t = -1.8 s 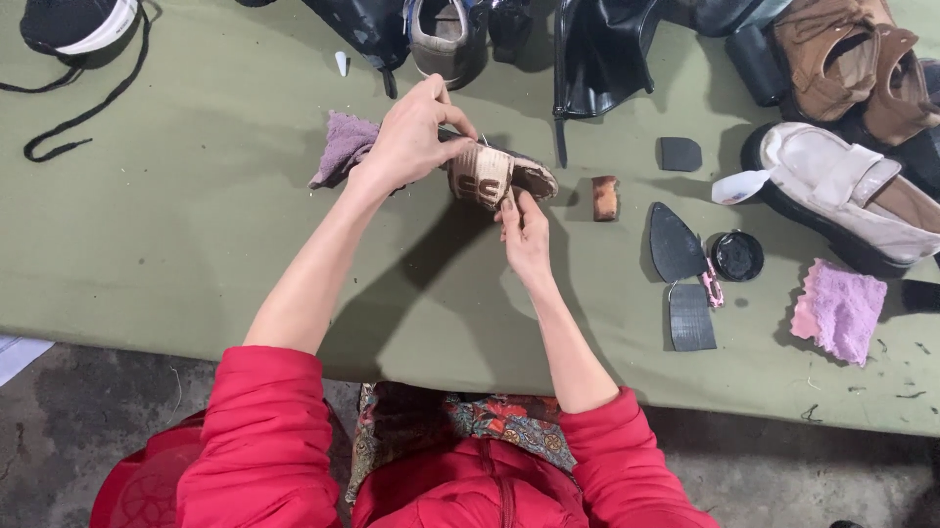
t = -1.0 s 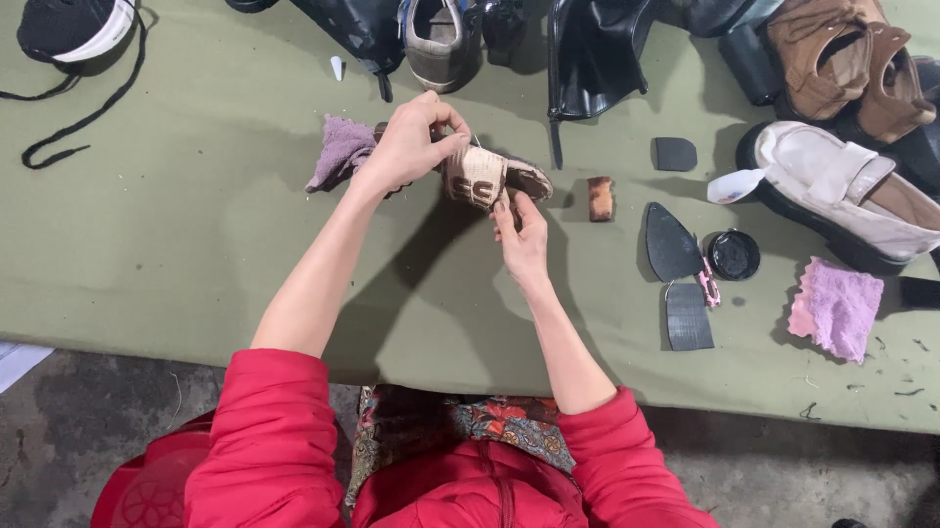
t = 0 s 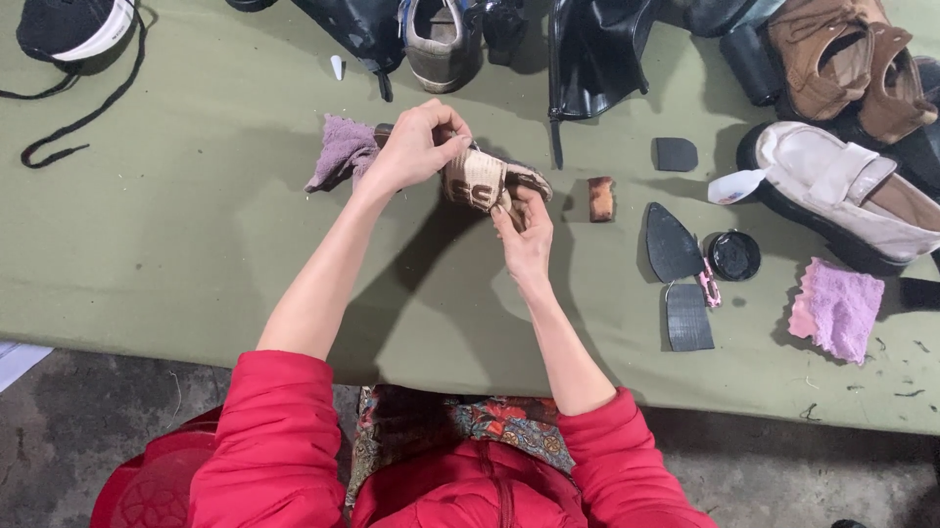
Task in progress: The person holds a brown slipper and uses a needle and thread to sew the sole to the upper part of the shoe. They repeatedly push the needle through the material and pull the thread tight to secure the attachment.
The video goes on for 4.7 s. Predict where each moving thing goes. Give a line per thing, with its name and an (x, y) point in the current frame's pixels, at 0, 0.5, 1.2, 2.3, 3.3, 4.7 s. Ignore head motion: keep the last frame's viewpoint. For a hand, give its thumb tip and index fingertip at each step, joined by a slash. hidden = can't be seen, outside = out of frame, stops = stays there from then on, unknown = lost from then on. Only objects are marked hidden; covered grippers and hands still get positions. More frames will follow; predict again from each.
left hand: (463, 141)/(465, 144) (464, 146)/(464, 143) (466, 138)/(465, 135) (469, 137)/(466, 134) (471, 135)/(469, 134) (480, 124)/(474, 128)

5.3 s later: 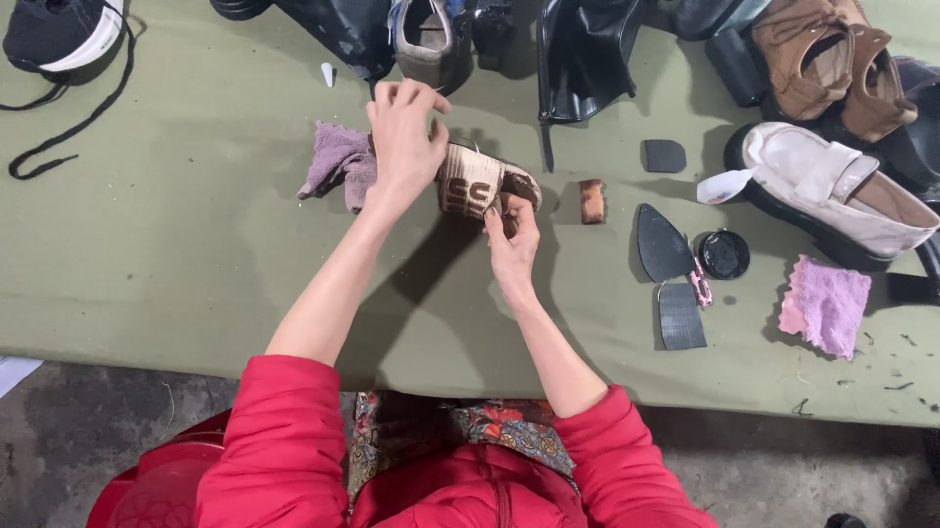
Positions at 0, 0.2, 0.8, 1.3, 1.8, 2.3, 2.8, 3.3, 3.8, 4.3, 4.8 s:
left hand: (431, 121)/(444, 112) (461, 148)/(467, 146) (469, 148)/(472, 150) (469, 144)/(467, 147) (469, 142)/(468, 143) (468, 144)/(465, 145) (470, 146)/(466, 148) (463, 154)/(462, 156) stops

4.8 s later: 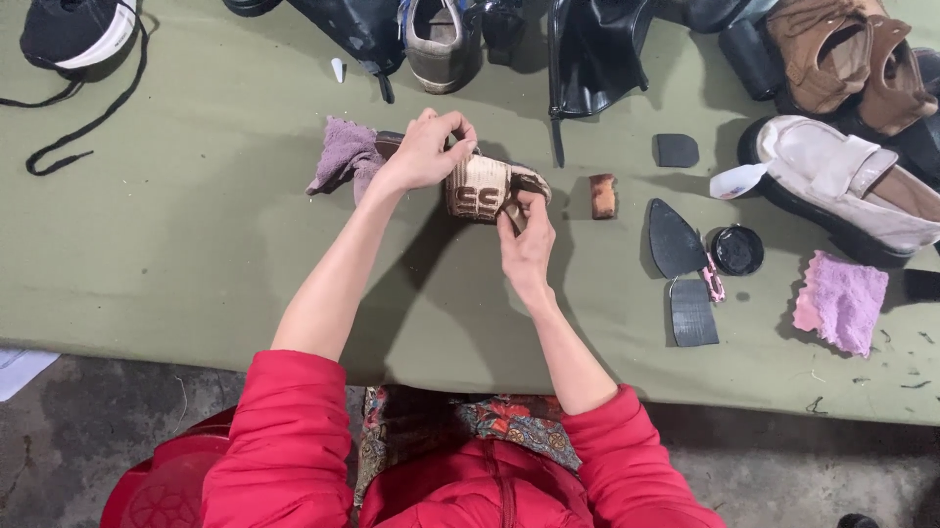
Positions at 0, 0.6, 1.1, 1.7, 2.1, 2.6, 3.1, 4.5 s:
left hand: (471, 148)/(470, 146) (481, 139)/(481, 131) (483, 121)/(477, 106) (486, 123)/(491, 113) (473, 152)/(506, 146) (491, 223)/(504, 160) (481, 200)/(504, 163) (481, 200)/(518, 163)
right hand: (505, 216)/(516, 197) (502, 216)/(512, 197) (501, 215)/(511, 202) (502, 213)/(511, 201) (504, 214)/(513, 196) (505, 212)/(513, 191) (508, 213)/(513, 184) (523, 220)/(525, 180)

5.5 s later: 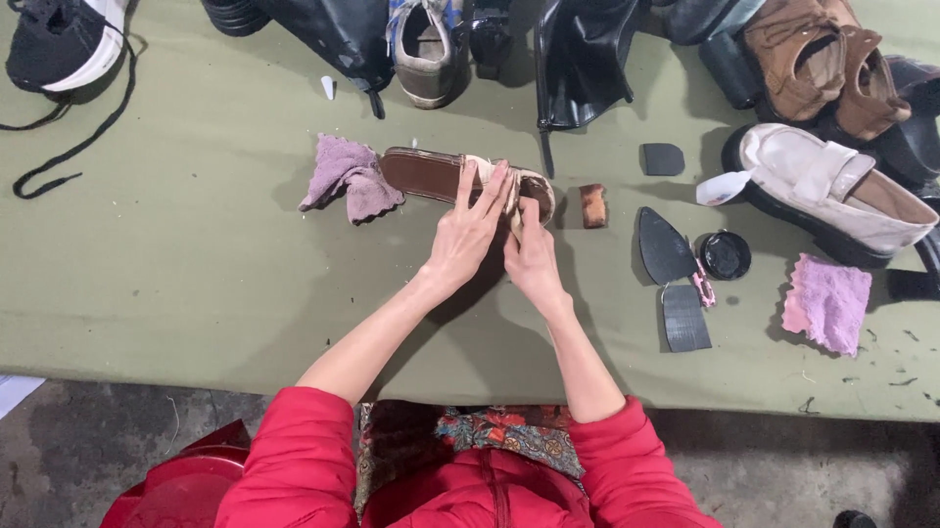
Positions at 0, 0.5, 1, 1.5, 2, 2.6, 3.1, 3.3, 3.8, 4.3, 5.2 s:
brown slipper with beige lettered strap: (470, 183) (472, 184) (471, 184) (470, 185) (472, 187) (471, 188) (475, 189) (475, 189) (481, 194) (477, 195) (452, 222)
wooden-handled sewing awl: (515, 220) (517, 217) (516, 220) (519, 227) (521, 228) (515, 229) (517, 228) (519, 236) (526, 232) (523, 229) (510, 255)
left hand: (473, 214)/(507, 175) (478, 215)/(509, 172) (478, 213)/(509, 173) (480, 213)/(508, 173) (484, 212)/(509, 173) (481, 213)/(506, 168) (482, 223)/(500, 166) (490, 230)/(493, 164) (510, 239)/(488, 152) (457, 195)/(461, 153) (449, 212)/(459, 203)
right hand: (513, 235)/(509, 208) (513, 223)/(510, 198) (516, 232)/(511, 201) (514, 235)/(515, 202) (521, 242)/(524, 206) (517, 245)/(519, 210) (517, 239)/(516, 204) (518, 255)/(518, 211) (529, 238)/(520, 213) (525, 242)/(518, 206) (507, 266)/(496, 231)

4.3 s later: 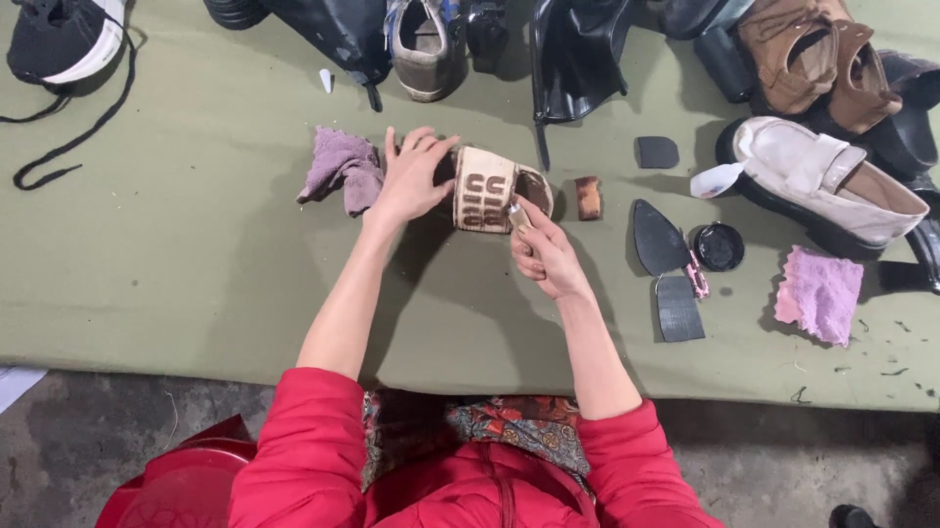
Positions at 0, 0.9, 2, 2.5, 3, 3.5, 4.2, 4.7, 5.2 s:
brown slipper with beige lettered strap: (473, 185) (448, 208) (457, 187) (457, 182) (450, 176) (445, 172) (443, 171) (440, 168) (440, 160)
wooden-handled sewing awl: (519, 217) (505, 242) (506, 221) (502, 222) (494, 220) (488, 224) (487, 225) (483, 230) (466, 206)
left hand: (454, 184)/(457, 143) (445, 198)/(454, 188) (465, 198)/(444, 189) (461, 151)/(460, 159) (444, 147)/(444, 152) (429, 139)/(433, 145) (426, 142)/(431, 143) (421, 136)/(425, 136) (400, 124)/(413, 125)
right hand: (521, 229)/(514, 194) (503, 253)/(492, 219) (506, 234)/(501, 199) (495, 229)/(497, 198) (502, 222)/(484, 198) (489, 233)/(481, 203) (498, 228)/(481, 203) (481, 236)/(473, 202) (466, 214)/(454, 183)

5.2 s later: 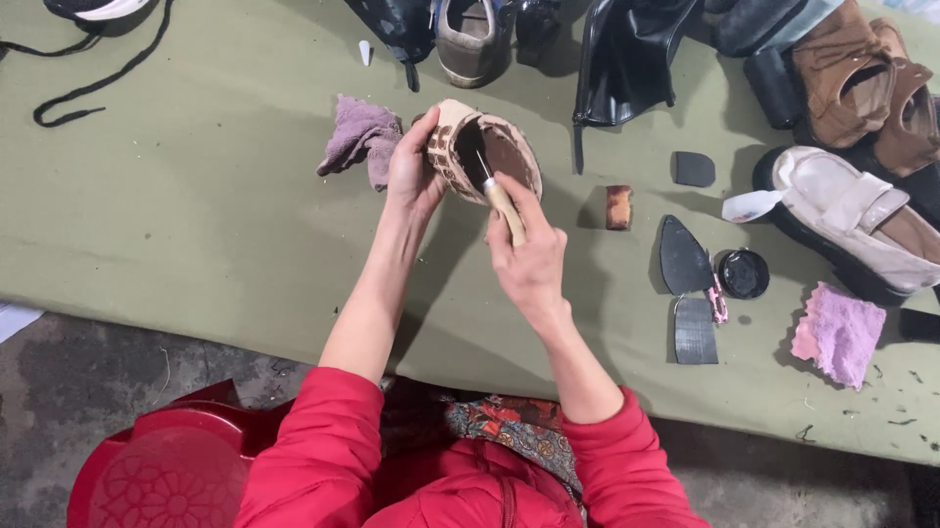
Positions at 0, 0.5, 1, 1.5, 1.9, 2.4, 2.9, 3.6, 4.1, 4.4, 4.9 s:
brown slipper with beige lettered strap: (473, 151) (475, 143) (490, 154) (499, 173) (502, 183) (489, 182) (486, 176) (485, 183) stops
wooden-handled sewing awl: (502, 204) (507, 181) (530, 202) (555, 212) (556, 224) (547, 220) (540, 226) (531, 234) stops
left hand: (438, 109)/(450, 112) (434, 109)/(449, 110) (454, 125)/(468, 119) (471, 186)/(486, 170) (506, 176)/(510, 175) (504, 182)/(498, 174) (495, 167)/(490, 165) (488, 173)/(486, 177) (487, 172)/(486, 175) (491, 175)/(488, 176) (492, 180)/(492, 180)
right hand: (500, 212)/(494, 179) (513, 187)/(503, 167) (532, 215)/(533, 180) (556, 230)/(558, 194) (554, 241)/(553, 216) (550, 239)/(546, 214) (538, 237)/(539, 212) (527, 240)/(517, 236) (521, 246)/(516, 236) (528, 237)/(515, 240) (521, 248)/(530, 224)

